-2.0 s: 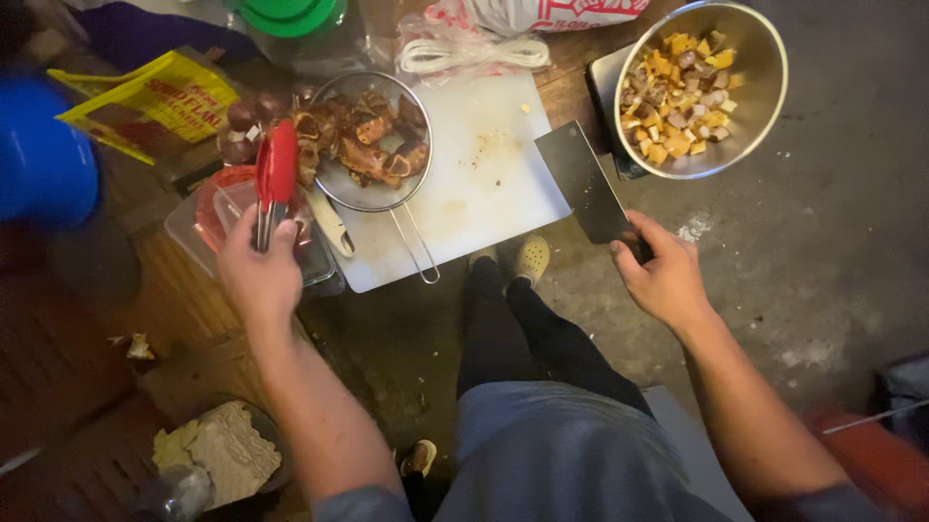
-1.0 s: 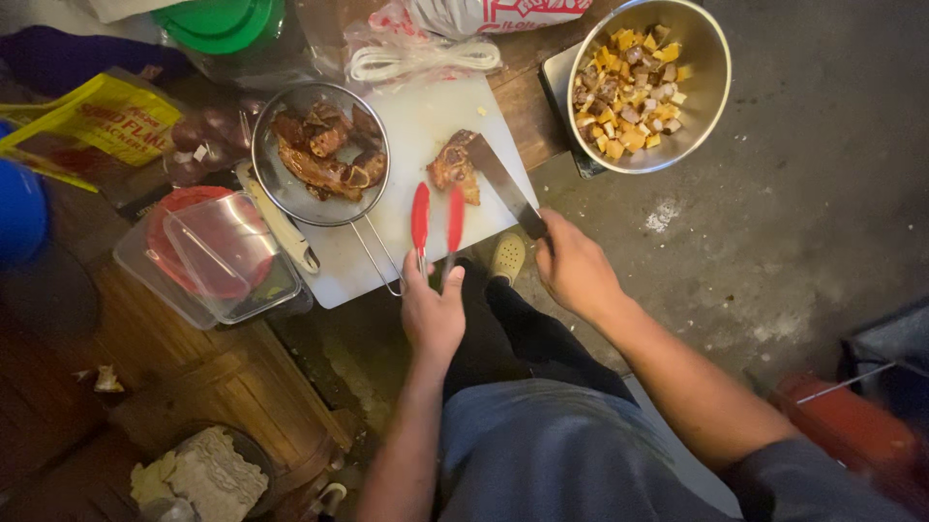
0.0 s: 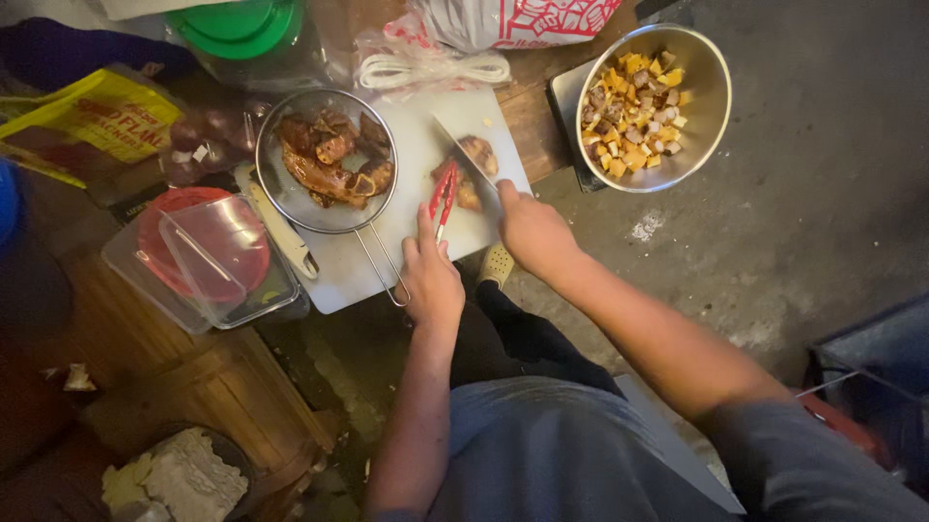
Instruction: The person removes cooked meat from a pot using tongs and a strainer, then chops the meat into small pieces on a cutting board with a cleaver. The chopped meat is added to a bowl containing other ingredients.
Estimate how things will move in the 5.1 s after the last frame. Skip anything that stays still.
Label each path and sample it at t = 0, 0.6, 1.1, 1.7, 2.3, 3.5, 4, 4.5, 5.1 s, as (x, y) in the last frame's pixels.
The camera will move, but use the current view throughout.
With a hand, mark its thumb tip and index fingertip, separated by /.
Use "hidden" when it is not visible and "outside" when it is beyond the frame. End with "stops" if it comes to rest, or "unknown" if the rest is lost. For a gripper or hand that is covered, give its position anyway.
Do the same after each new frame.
red-tipped tongs: (443, 203) (423, 205) (431, 218) (440, 222) (433, 208) (438, 191) (435, 181) (442, 174) (445, 165)
steel cleaver: (467, 160) (501, 164) (469, 161) (522, 191) (443, 121) (518, 153) (523, 146) (522, 140) (531, 126)
piece of cooked meat: (467, 171) (458, 178) (457, 183) (462, 160) (458, 159) (460, 134) (466, 140) (475, 139) (479, 131)
left hand: (445, 245)/(416, 205) (442, 241)/(397, 209) (450, 255)/(408, 225) (455, 260)/(416, 232) (445, 251)/(406, 218) (452, 223)/(443, 206) (441, 218)/(418, 186) (437, 210)/(418, 175) (440, 203)/(418, 169)
right hand: (509, 218)/(505, 195) (533, 230)/(537, 206) (518, 218)/(514, 187) (562, 252)/(562, 232) (493, 184)/(489, 151) (553, 199)/(558, 195) (557, 202)/(564, 196) (557, 190)/(567, 189) (560, 177)/(557, 176)

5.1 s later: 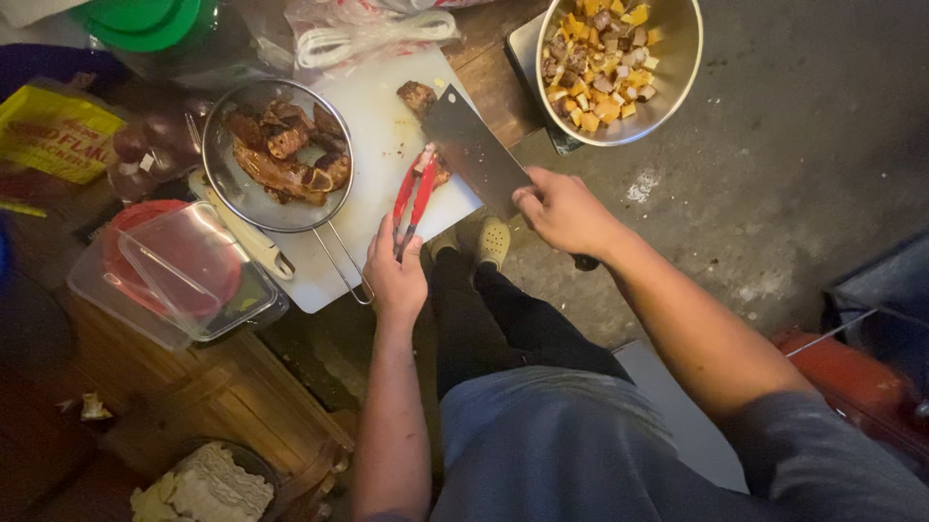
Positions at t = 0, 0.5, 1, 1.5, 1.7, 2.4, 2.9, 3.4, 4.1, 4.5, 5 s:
red-tipped tongs: (412, 203) (410, 205) (408, 207) (405, 206) (415, 208) (434, 234) (433, 238) (432, 237) (436, 246) stops
steel cleaver: (476, 151) (471, 152) (452, 156) (456, 170) (448, 161) (461, 183) (479, 189) (468, 178) (473, 186) (462, 189) (451, 201)
piece of cooked meat: (433, 165) (430, 169) (424, 167) (436, 162) (441, 164) (449, 172) (453, 173) (445, 187) (450, 188) (433, 192) (425, 191)
left hand: (416, 240)/(388, 213) (415, 240)/(387, 215) (414, 241)/(386, 214) (412, 241)/(382, 217) (422, 245)/(390, 222) (441, 265)/(427, 245) (438, 267)/(412, 245) (441, 269)/(411, 246) (450, 275)/(425, 257) (457, 273)/(444, 255) (453, 273)/(446, 256)
right hand: (516, 193)/(516, 189) (508, 188)/(508, 195) (487, 208)/(496, 207) (500, 206)/(504, 195) (492, 206)/(502, 195) (526, 200)/(519, 186) (538, 225)/(545, 217) (509, 213)/(521, 205) (514, 229)/(529, 222) (495, 242)/(503, 228) (475, 257)/(477, 229)

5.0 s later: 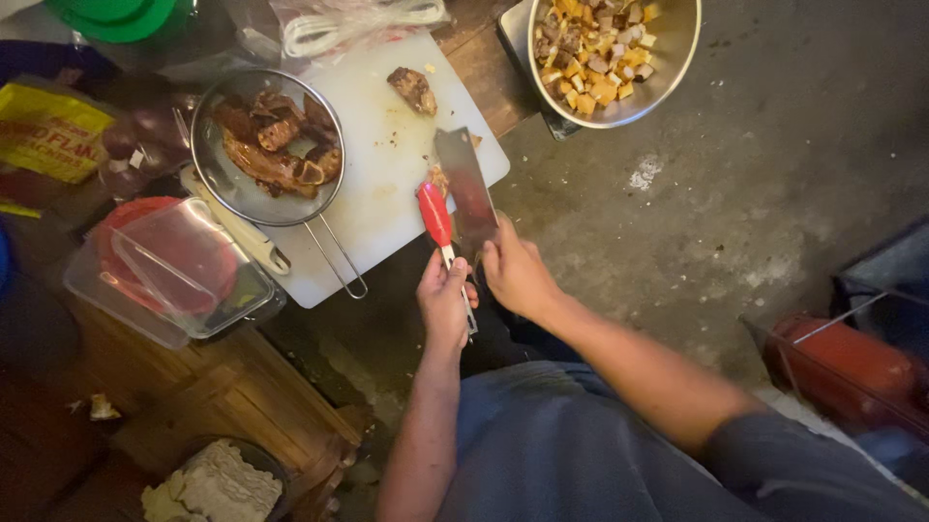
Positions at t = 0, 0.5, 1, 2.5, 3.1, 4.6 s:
red-tipped tongs: (441, 236) (443, 235) (441, 236) (418, 224) (405, 229) (408, 219)
steel cleaver: (466, 186) (459, 194) (446, 162) (478, 173) (455, 186) (458, 173)
piece of cooked meat: (440, 174) (446, 151) (441, 158) (415, 174) stops
left hand: (461, 260)/(454, 241) (463, 259)/(457, 242) (457, 257)/(456, 241) (427, 262)/(387, 230) (412, 266)/(374, 232) (410, 260)/(374, 215)
right hand: (487, 246)/(491, 217) (491, 255)/(494, 217) (477, 222)/(479, 188) (522, 222)/(519, 197) (508, 229)/(503, 204) (511, 221)/(507, 197)

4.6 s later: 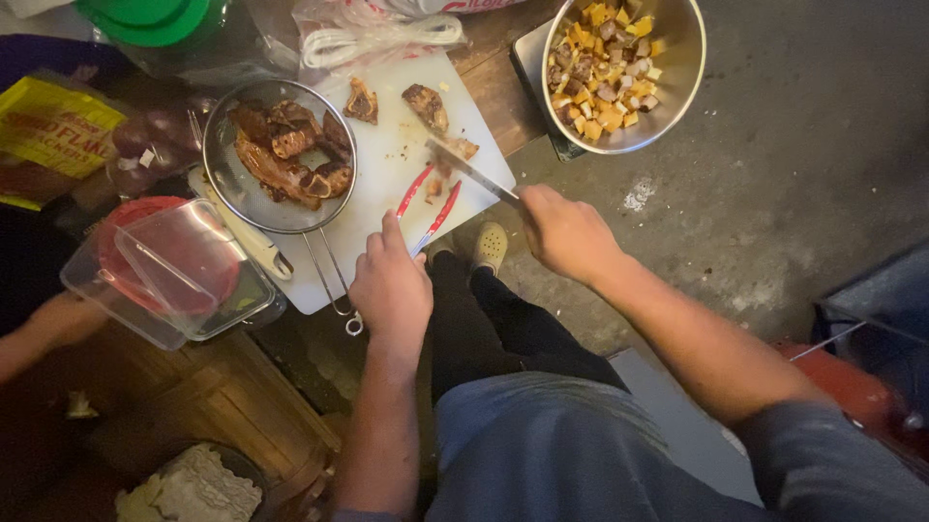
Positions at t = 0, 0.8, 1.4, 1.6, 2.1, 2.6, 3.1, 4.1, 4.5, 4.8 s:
red-tipped tongs: (420, 218) (414, 212) (406, 230) (407, 226) (391, 218) (408, 212) (409, 215) (404, 219) (398, 218) (408, 228)
steel cleaver: (470, 171) (472, 182) (462, 187) (521, 178) (491, 174) (476, 169) (452, 183) (425, 155) (486, 182) (505, 190)
piece of cooked meat: (454, 155) (454, 155) (454, 155) (454, 155) (454, 155) (454, 155) (426, 178) (429, 193) (438, 178) (444, 170)
left hand: (421, 260)/(386, 213) (406, 251)/(387, 205) (401, 273)/(375, 226) (405, 271)/(369, 221) (395, 261)/(354, 215) (404, 263)/(363, 207) (401, 261)/(368, 207) (403, 276)/(362, 222) (400, 258)/(371, 226) (407, 266)/(375, 230)
right hand: (525, 219)/(520, 195) (542, 227)/(521, 194) (525, 232)/(506, 198) (550, 229)/(543, 198) (544, 224)/(531, 195) (523, 223)/(515, 195) (511, 238)/(496, 201) (479, 210)/(468, 174) (536, 229)/(526, 201) (551, 237)/(543, 208)

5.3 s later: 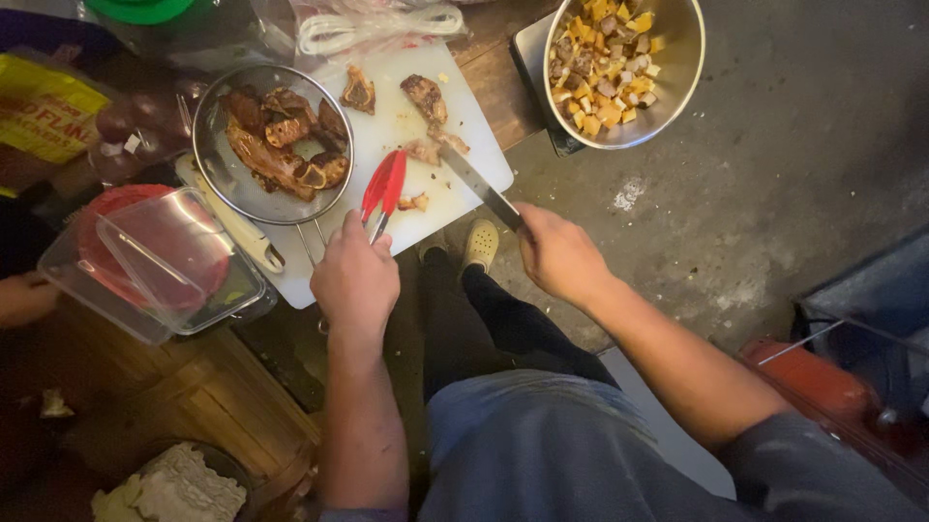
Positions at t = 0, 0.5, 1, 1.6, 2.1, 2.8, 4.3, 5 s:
red-tipped tongs: (380, 199) (382, 194) (391, 200) (385, 206) (401, 230) (387, 246) (392, 235) (394, 226)
steel cleaver: (479, 186) (459, 162) (463, 191) (481, 213) (444, 192) (440, 183) (440, 205) (437, 195)
piece of cooked meat: (424, 151) (424, 151) (424, 151) (424, 151) (406, 198) (411, 191) (405, 200) (400, 194)
left hand: (385, 239)/(352, 210) (391, 240)/(356, 207) (395, 243)/(364, 213) (393, 255)/(354, 214) (395, 272)/(368, 230) (386, 291)/(353, 250) (363, 264)/(356, 242) (364, 256)/(358, 234)
right hand: (521, 235)/(512, 206) (500, 218)/(495, 186) (503, 246)/(496, 215) (524, 261)/(515, 236) (499, 243)/(486, 209) (496, 229)/(484, 195) (507, 249)/(483, 218) (492, 241)/(482, 211)

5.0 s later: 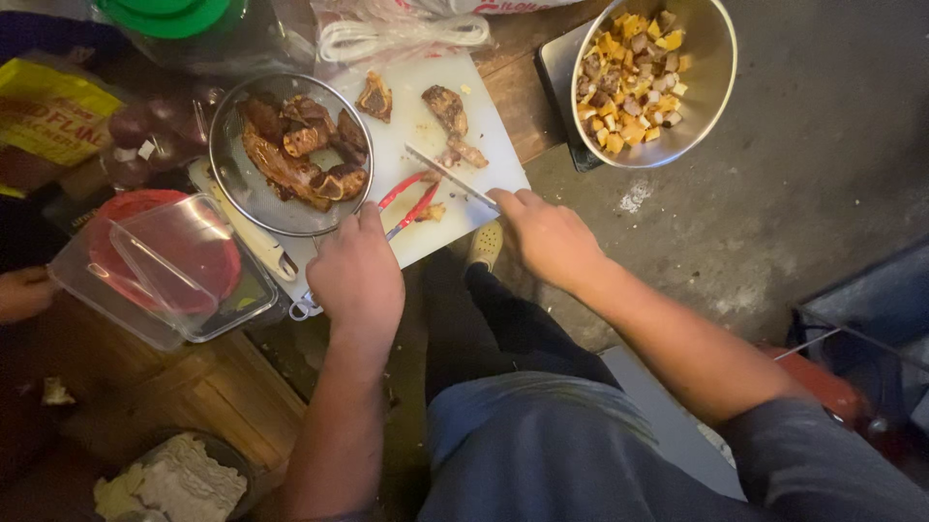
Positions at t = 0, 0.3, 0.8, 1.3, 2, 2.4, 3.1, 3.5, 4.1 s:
red-tipped tongs: (404, 206) (408, 202) (401, 201) (395, 176) (417, 174) (415, 171) (414, 171) (414, 173) (397, 193)
steel cleaver: (450, 175) (453, 183) (453, 178) (496, 195) (477, 152) (475, 147) (472, 159) (475, 165) (478, 171)
piece of cooked meat: (431, 174) (436, 174) (438, 121) stops
left hand: (372, 235)/(365, 212) (374, 230)/(370, 212) (368, 233)/(363, 203) (387, 227)/(362, 177) (397, 218)/(383, 174) (386, 210)/(381, 175) (393, 213)/(378, 170) (389, 217)/(375, 174) (383, 243)/(360, 187)
right hand: (505, 227)/(496, 195) (508, 235)/(493, 198) (510, 229)/(495, 196) (549, 241)/(543, 211) (526, 212)/(519, 178) (527, 206)/(520, 171) (520, 212)/(511, 181) (524, 220)/(515, 187) (520, 233)/(513, 200)

